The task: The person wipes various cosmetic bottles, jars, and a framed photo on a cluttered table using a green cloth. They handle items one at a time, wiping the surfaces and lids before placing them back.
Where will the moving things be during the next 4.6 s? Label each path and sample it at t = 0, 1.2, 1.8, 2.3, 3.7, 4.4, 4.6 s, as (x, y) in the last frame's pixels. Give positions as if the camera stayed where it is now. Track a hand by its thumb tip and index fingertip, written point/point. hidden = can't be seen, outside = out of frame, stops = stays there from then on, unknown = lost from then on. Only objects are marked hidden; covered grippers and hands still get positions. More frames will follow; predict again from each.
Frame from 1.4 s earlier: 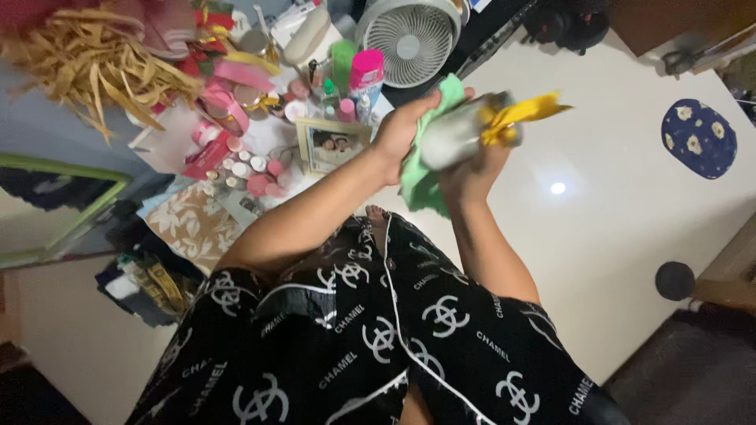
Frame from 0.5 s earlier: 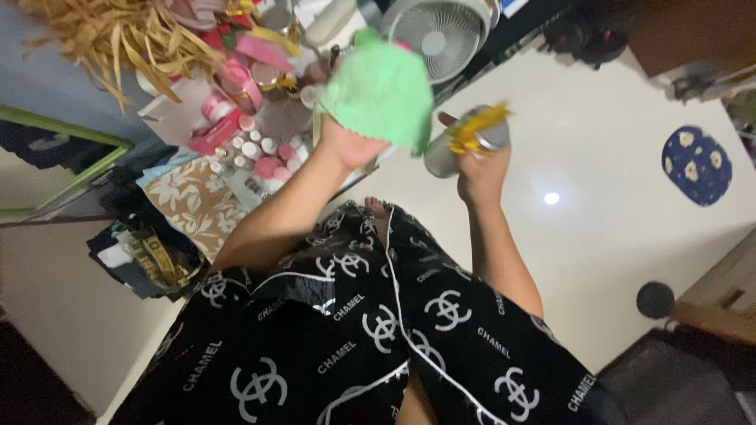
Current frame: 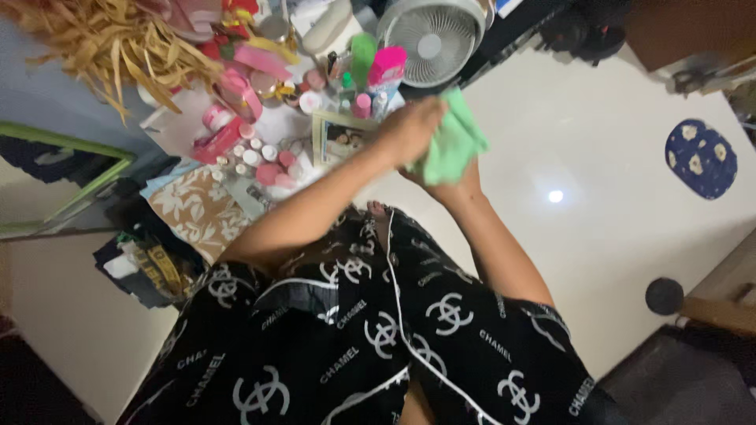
green cloth: (452, 139) (439, 154) (385, 119) (376, 142) (362, 99) (397, 99) (385, 109)
glass jar with silver lid and yellow ribbon: hidden (478, 104) (424, 139) (419, 120) (409, 121) (432, 99) (416, 109)
left hand: (449, 104)/(449, 103) (443, 118)/(451, 107) (404, 101)/(430, 106) (380, 136)/(391, 118) (373, 111)/(371, 97) (376, 97)/(385, 86) (362, 90)/(384, 83)
right hand: (406, 158)/(419, 121) (467, 96)/(472, 83) (392, 168)/(431, 108) (396, 127)/(415, 92) (380, 145)/(427, 103) (421, 120)/(430, 98) (393, 132)/(419, 95)

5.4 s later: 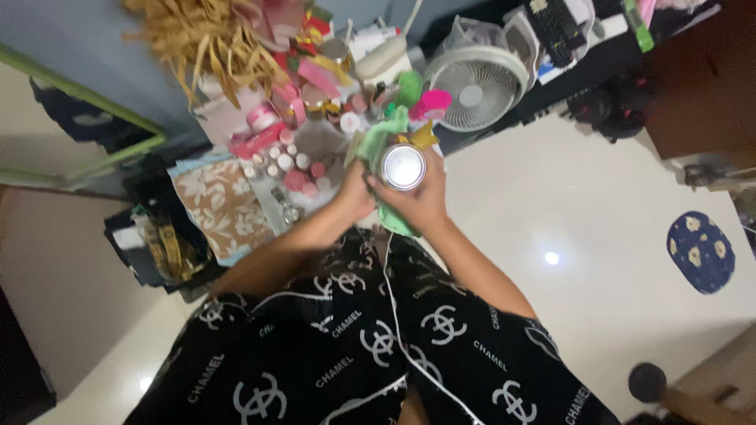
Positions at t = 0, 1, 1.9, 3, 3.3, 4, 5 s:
green cloth: (378, 148) (343, 158) (316, 148) (305, 157) (302, 160) (304, 151) (300, 159)
glass jar with silver lid and yellow ribbon: (402, 165) (360, 149) (377, 62) (357, 79) (357, 80) (342, 66) (342, 66)
glass jar with silver lid and yellow ribbon: (335, 56) (335, 56) (335, 56) (335, 56) (335, 56) (349, 36) (346, 45)
left hand: (371, 146)/(391, 141) (346, 154)/(348, 146) (304, 130)/(313, 130) (289, 144)/(303, 146) (286, 148)/(296, 146) (283, 132)/(303, 139) (283, 139)/(301, 151)
right hand: (368, 183)/(398, 142) (348, 175)/(372, 113) (370, 71)/(387, 39) (343, 75)/(361, 54) (346, 81)/(360, 57) (356, 57)/(355, 48) (349, 52)/(349, 52)

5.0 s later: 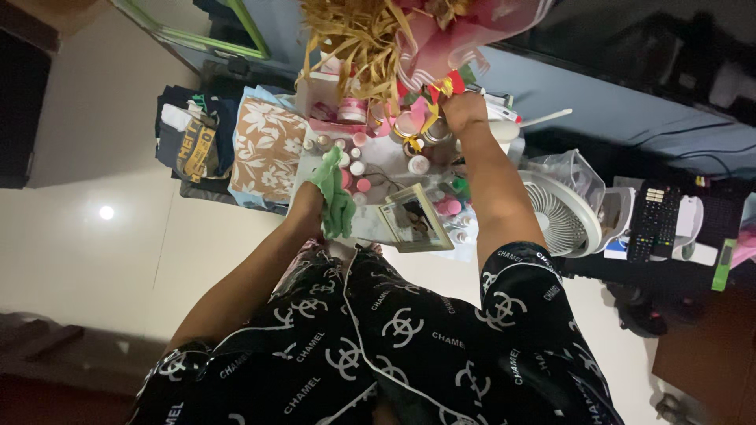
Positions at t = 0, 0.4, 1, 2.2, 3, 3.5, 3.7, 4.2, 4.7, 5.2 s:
green cloth: (332, 191) (354, 178) (386, 146) (421, 200) (465, 236) (432, 218) (462, 196) (391, 240) (448, 238) (454, 289)
glass jar with silver lid and yellow ribbon: (449, 106) (454, 99) (455, 104) hidden hidden (455, 274) (466, 278) (424, 310) (435, 312) (447, 314)
left hand: (330, 163)/(339, 186) (345, 157)/(356, 165) (378, 105)/(385, 134) (419, 203)/(427, 155) (474, 219)/(487, 187) (442, 194)/(457, 199) (434, 204)/(449, 193) (437, 208)/(443, 222) (434, 245)/(463, 219) (434, 301)/(468, 287)
right hand: (449, 106)/(449, 104) (449, 100)/(452, 99) (459, 124)/(464, 83) (386, 207)/(412, 179) (408, 227)/(439, 207) (425, 241)/(473, 229) (432, 240)/(462, 230) (396, 265)/(441, 248) (444, 262)/(476, 252) (438, 263)/(469, 255)

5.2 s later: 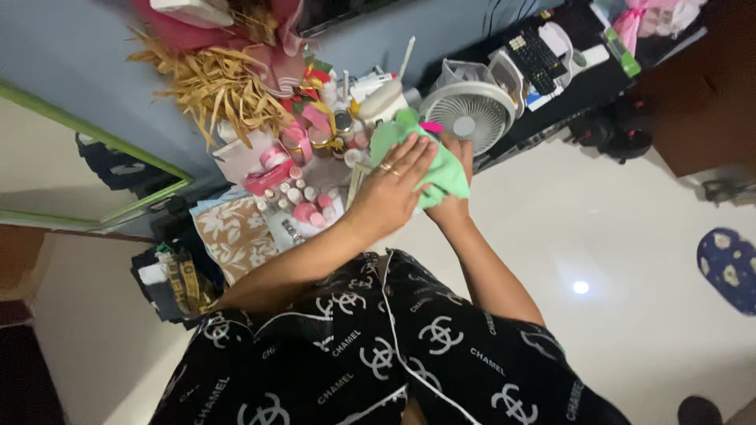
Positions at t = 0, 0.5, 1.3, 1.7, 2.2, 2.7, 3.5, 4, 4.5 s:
green cloth: (428, 163) (409, 153) (426, 162) (413, 163) (373, 128) (363, 145) (388, 146) (385, 139) (361, 142)
glass jar with silver lid and yellow ribbon: (422, 161) (430, 156) hidden hidden (392, 144) (386, 166) (406, 171) (406, 173) (392, 179)
left hand: (424, 187)/(433, 150) (396, 149)/(405, 131) (431, 157)/(431, 136) (407, 168)/(418, 133) (365, 121)/(372, 121) (368, 146)/(365, 139) (394, 145)/(383, 142) (387, 139)/(383, 134) (363, 159)/(380, 159)
right hand: (409, 166)/(422, 138) (403, 170)/(421, 137) (390, 186)/(422, 147) (388, 184)/(401, 146) (382, 171)/(390, 117) (370, 186)/(375, 141) (391, 192)/(397, 152) (395, 196)/(405, 149) (368, 205)/(386, 157)

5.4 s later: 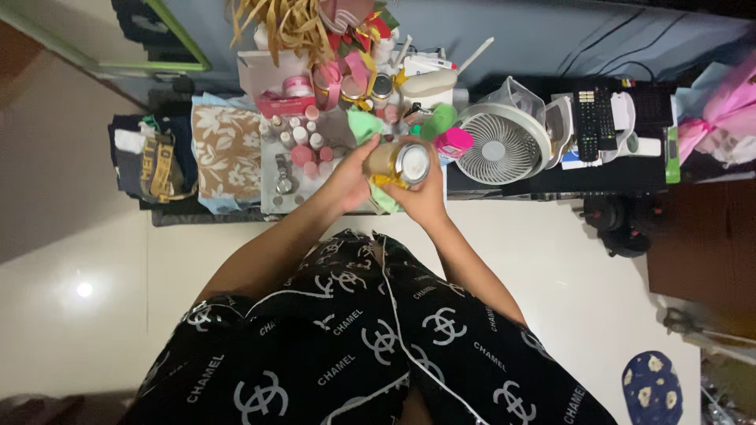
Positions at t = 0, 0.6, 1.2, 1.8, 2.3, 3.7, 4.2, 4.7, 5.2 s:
green cloth: (369, 132) (338, 125) (344, 195) (359, 134) (366, 61) (352, 63) (354, 57) stops
glass jar with silver lid and yellow ribbon: (399, 163) (385, 156) (355, 170) (380, 118) (385, 79) (371, 33) hidden hidden hidden
left hand: (373, 137)/(391, 142) (354, 136)/(358, 132) (362, 140)/(374, 156) (359, 99)/(374, 107) (375, 72)/(384, 73) (349, 36)/(347, 42) (355, 27)/(360, 29) (355, 31)/(358, 33) (355, 35)/(358, 40)
right hand: (379, 184)/(403, 141) (383, 174)/(402, 134) (356, 191)/(367, 146) (387, 138)/(388, 93) (388, 101)/(382, 52) (369, 21)/(371, 20) (361, 28)/(370, 28) (361, 23)/(369, 21) (358, 22)/(365, 18)

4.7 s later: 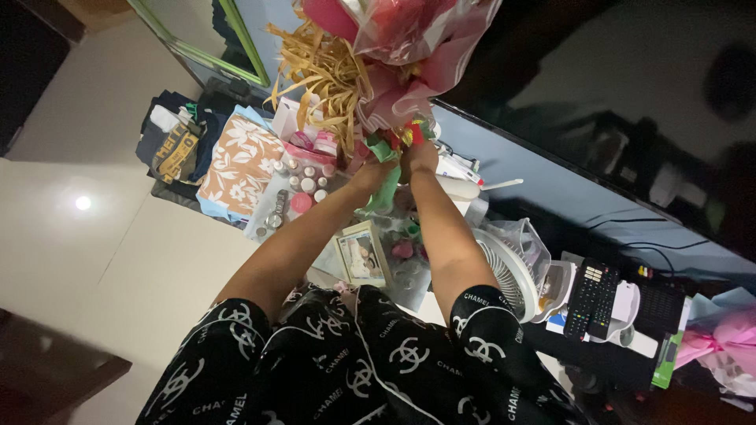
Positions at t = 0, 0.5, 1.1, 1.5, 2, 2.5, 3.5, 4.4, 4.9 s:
green cloth: (384, 177) (384, 181) (382, 186) (392, 194) (400, 195) (398, 194) (390, 181) (343, 210) (367, 235)
small jar with white lid: (435, 130) (435, 130) hidden hidden hidden hidden (447, 136) (354, 273) (348, 285)
left hand: (394, 161)/(397, 160) (393, 163)/(394, 164) (392, 161)/(395, 158) (403, 168)/(405, 165) (406, 173)/(404, 160) (400, 175)/(402, 169) (395, 164)/(398, 167) (354, 239)/(362, 210) (348, 242)/(360, 234)
right hand: (405, 147)/(413, 147) (402, 146)/(411, 143) (429, 149)/(437, 140) (426, 147)/(436, 129) (410, 135)/(418, 126) (412, 144)/(424, 131) (441, 150)/(437, 130) (342, 270)/(365, 239) (338, 270)/(364, 249)

